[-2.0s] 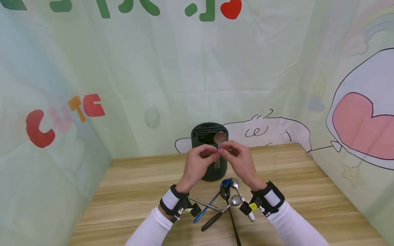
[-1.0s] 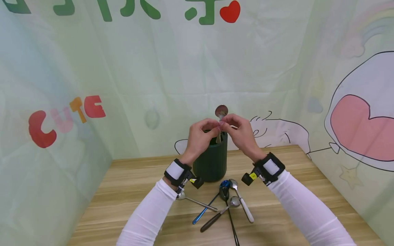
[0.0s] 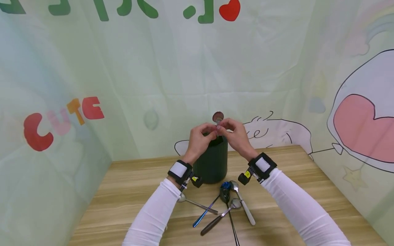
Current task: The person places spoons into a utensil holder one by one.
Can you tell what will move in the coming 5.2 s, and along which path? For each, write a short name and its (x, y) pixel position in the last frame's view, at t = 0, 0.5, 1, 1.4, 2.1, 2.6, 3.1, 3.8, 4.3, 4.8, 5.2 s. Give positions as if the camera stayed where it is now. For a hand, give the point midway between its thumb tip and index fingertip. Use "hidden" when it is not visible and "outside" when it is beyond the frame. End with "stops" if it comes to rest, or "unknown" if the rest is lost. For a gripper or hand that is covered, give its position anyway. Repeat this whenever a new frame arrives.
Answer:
small silver spoon: (218, 127) (217, 128) (217, 132) (217, 135) hidden hidden hidden hidden hidden hidden hidden
left hand: (210, 130) (209, 133) (209, 135) (209, 138) (209, 140) (211, 137) (205, 127) (200, 157) (197, 174) (194, 187) (194, 196)
right hand: (210, 126) (210, 131) (210, 135) (209, 138) (210, 141) (211, 136) (212, 126) (211, 149) (202, 173) (197, 187) (196, 196)

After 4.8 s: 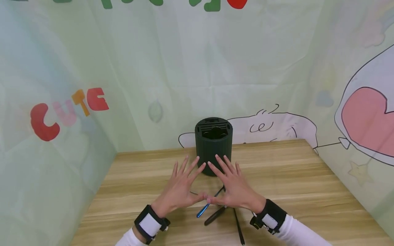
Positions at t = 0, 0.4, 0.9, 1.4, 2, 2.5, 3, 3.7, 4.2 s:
long silver spoon: (196, 194) (196, 194) (196, 194) (198, 197) (200, 203) (200, 192) (206, 166) (215, 163) (216, 168)
left hand: (199, 179) (198, 188) (194, 193) (193, 198) (193, 201) (196, 191) (195, 163) (208, 164) (210, 167)
right hand: (202, 180) (200, 188) (201, 195) (203, 201) (205, 204) (208, 198) (211, 178) (211, 178) (210, 183)

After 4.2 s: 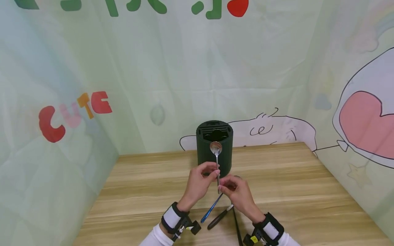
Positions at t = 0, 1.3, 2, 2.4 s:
long silver spoon: (218, 167) (221, 164) (220, 145) (218, 135)
left hand: (211, 168) (214, 166) (213, 148) (211, 138)
right hand: (212, 184) (213, 159) (213, 141) (211, 130)

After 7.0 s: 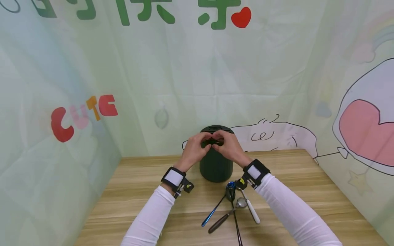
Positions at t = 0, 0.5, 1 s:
left hand: (204, 140) (205, 142) (209, 160)
right hand: (205, 140) (208, 139) (215, 150)

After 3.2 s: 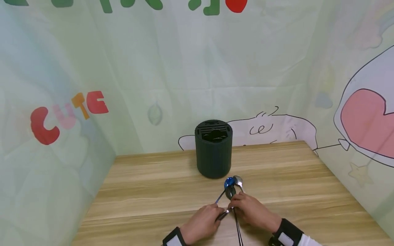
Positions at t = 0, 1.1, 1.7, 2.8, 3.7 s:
brown-handled spoon: (227, 212) (223, 192) (221, 179) (218, 164) (213, 134)
left hand: (214, 217) (212, 198) (211, 191) (211, 168) (205, 135)
right hand: (224, 207) (222, 178) (219, 172) (210, 160) (204, 129)

